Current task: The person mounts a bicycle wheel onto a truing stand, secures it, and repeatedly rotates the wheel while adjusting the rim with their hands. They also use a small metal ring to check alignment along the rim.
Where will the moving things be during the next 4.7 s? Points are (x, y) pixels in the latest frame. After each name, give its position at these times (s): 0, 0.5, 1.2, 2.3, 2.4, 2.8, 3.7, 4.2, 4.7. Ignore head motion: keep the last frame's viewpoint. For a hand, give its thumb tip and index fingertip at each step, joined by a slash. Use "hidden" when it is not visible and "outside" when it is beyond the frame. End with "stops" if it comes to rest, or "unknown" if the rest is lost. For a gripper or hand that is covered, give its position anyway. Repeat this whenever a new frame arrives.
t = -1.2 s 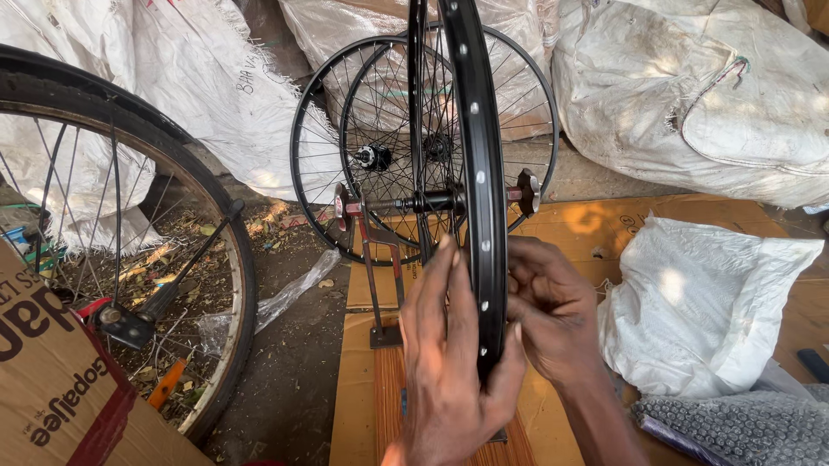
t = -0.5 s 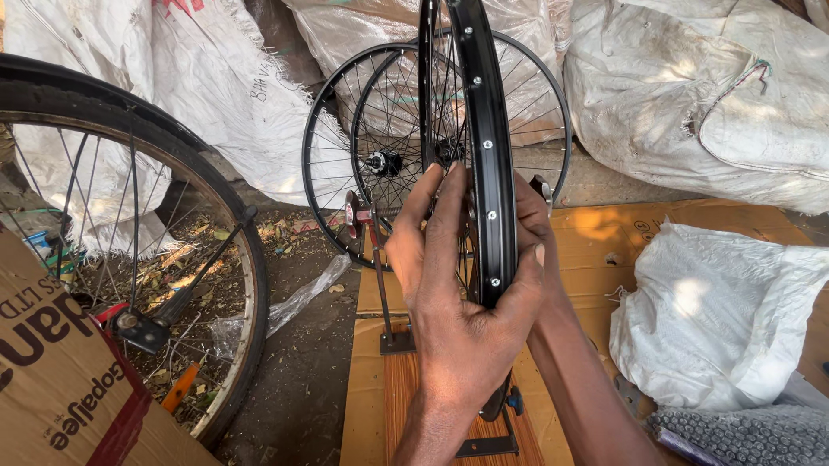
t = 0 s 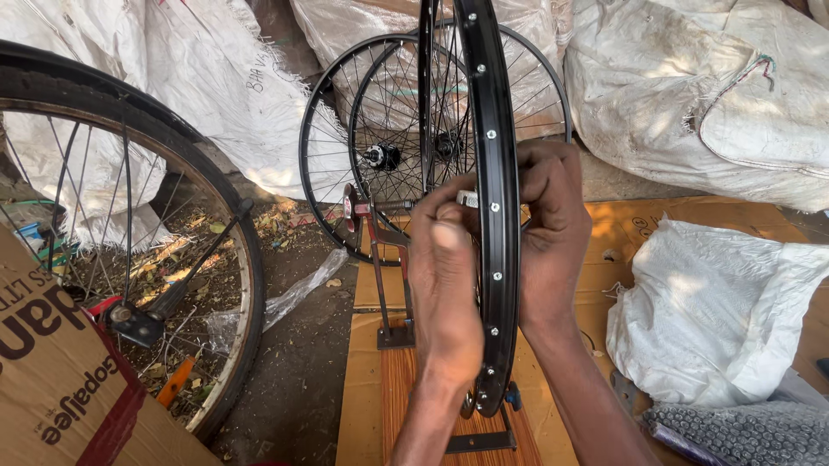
small metal ring spoke key: (468, 198) (474, 232) hidden hidden hidden hidden (470, 213) (470, 204) hidden
left hand: (460, 228)/(464, 184) (468, 183)/(501, 229) (520, 322)/(457, 237) (452, 196)/(487, 220) (432, 225)/(450, 212) (492, 339)/(475, 296) (494, 236)/(433, 180) (439, 209)/(488, 205) (469, 197)/(487, 213)
right hand: (467, 206)/(509, 198) (477, 250)/(494, 233) (490, 245)/(470, 224) (481, 250)/(482, 184) (494, 244)/(492, 185) (493, 246)/(479, 214) (508, 189)/(466, 180) (473, 224)/(496, 202) (474, 271)/(497, 251)

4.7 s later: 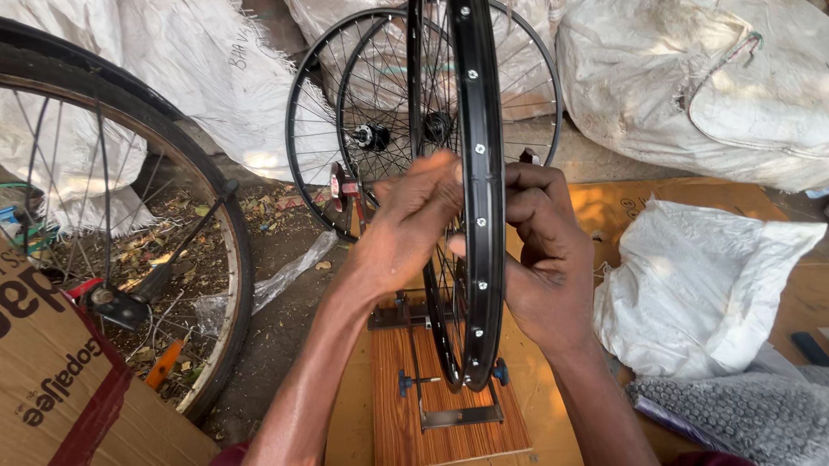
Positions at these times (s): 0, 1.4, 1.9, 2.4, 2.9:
black bicycle wheel without tire: (469, 185) (451, 206) stops
left hand: (455, 173)/(475, 191) (436, 359)/(432, 331) (454, 375)/(440, 347) (473, 344)/(432, 294) (479, 357)/(450, 345)
right hand: (461, 248)/(484, 228) (501, 437)/(511, 427) (501, 439)/(509, 431) (499, 445)/(507, 440) (496, 448)/(507, 443)

